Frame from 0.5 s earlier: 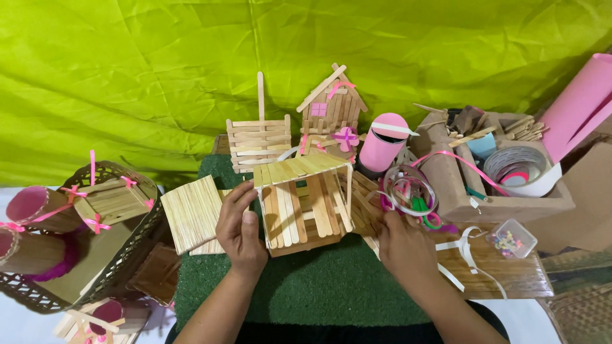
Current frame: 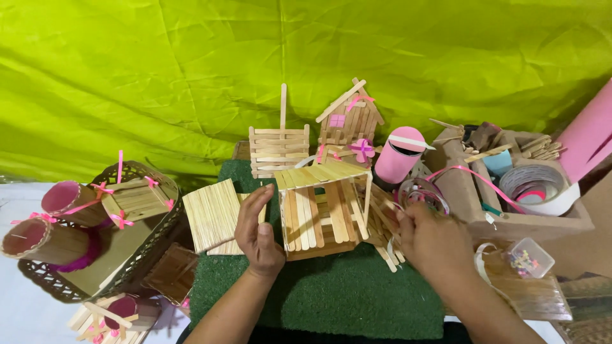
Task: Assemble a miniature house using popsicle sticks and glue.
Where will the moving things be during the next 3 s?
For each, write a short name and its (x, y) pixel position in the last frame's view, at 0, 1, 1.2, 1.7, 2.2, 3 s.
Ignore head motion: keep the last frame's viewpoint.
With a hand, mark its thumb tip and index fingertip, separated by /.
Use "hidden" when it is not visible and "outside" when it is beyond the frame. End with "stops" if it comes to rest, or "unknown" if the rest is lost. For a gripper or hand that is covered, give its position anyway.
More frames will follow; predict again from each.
popsicle stick house with yellowish roof: (323, 209) (340, 190) stops
wooden popsicle stick: hidden (398, 195) (414, 201) hidden hidden hidden
left hand: (263, 226)/(272, 192) (241, 230)/(255, 196) (239, 240)/(250, 204) (352, 306)/(350, 297) (401, 289)/(398, 281) (396, 288)/(395, 252)
right hand: (402, 222)/(411, 222) (408, 209)/(407, 217) (423, 214)/(418, 201) (421, 214)/(413, 199) (383, 232)/(381, 223) (462, 260)/(464, 257)

